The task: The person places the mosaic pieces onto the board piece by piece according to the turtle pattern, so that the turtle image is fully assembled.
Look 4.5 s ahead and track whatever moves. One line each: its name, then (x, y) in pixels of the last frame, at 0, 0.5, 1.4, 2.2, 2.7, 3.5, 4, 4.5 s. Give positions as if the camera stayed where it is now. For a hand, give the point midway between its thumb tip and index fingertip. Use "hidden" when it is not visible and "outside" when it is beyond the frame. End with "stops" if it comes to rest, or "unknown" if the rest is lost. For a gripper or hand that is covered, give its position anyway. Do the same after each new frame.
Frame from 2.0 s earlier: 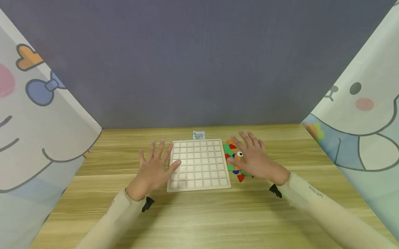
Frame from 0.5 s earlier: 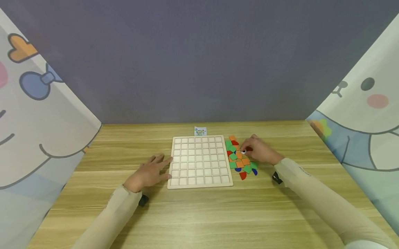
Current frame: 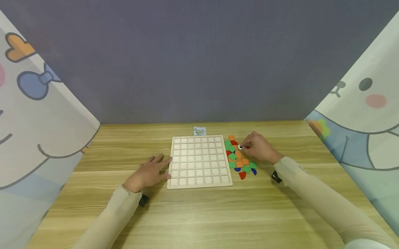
white eye tile: (241, 147) (212, 144) (175, 146) stops
green square tile: (232, 149) (232, 149) (232, 149) (232, 149) (232, 149) (232, 148) (230, 147) (208, 150)
right hand: (241, 151) (212, 148) (173, 149) (182, 140) (226, 138) (232, 154) (229, 150) (207, 153)

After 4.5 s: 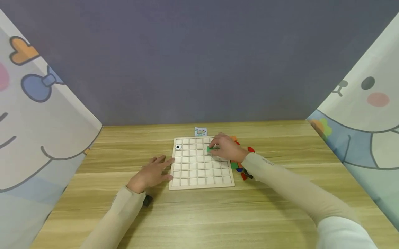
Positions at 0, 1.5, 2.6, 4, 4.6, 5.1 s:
green square tile: (209, 150) (178, 153) stops
red quarter-circle tile: (237, 142) (237, 142) (236, 143) (192, 146) (184, 147) (185, 147)
right hand: (209, 153) (178, 155) (239, 146) (190, 149) (182, 150) (189, 144)

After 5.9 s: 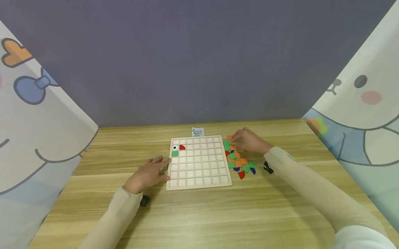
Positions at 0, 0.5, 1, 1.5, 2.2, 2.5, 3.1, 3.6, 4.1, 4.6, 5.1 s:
green square tile: (232, 156) (232, 156) (231, 157) (206, 153) (183, 154) stops
right hand: (233, 145) (234, 158) (234, 161) (208, 157) (182, 157) (180, 158) (195, 151) (232, 148) (232, 151) (231, 149) (228, 148)

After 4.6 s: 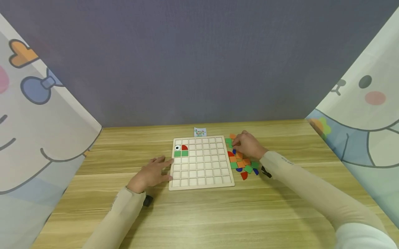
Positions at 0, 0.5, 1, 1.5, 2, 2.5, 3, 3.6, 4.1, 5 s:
green square tile: (230, 147) (229, 146) (206, 153) (184, 160) stops
red quarter-circle tile: (250, 149) (250, 149) (250, 149) (250, 149) (250, 149) (250, 149) (250, 149) (250, 149) (247, 147) (193, 164)
right hand: (233, 149) (230, 148) (206, 157) (183, 165) (182, 166) (201, 151) (235, 147) (251, 153) (246, 153) (191, 170)

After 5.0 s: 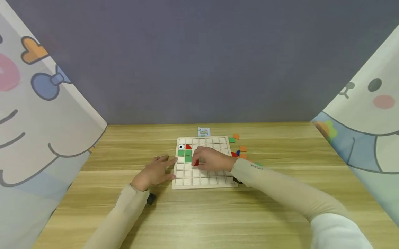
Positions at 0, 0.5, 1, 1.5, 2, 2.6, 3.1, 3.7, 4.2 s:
red quarter-circle tile: (196, 163) (190, 165) stops
red quarter-circle tile: (234, 154) (234, 154) (234, 154) (234, 154) (234, 154) (234, 154) (235, 149) (211, 147) (197, 153)
right hand: (194, 170) (188, 170) (186, 172) (187, 170) (213, 147) (239, 156) (235, 152) (209, 150) (195, 155)

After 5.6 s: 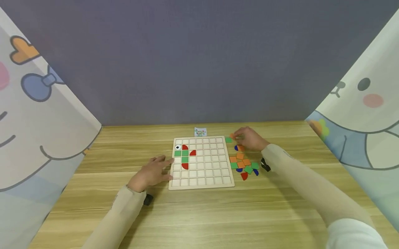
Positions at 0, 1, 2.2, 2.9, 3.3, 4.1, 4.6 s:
orange square tile: (233, 136) (207, 152) (192, 159) stops
orange square tile: (241, 148) (241, 148) (241, 148) (241, 148) (241, 148) (225, 153) (196, 166)
right hand: (235, 140) (208, 156) (193, 165) (231, 145) (242, 152) (227, 158) (196, 173)

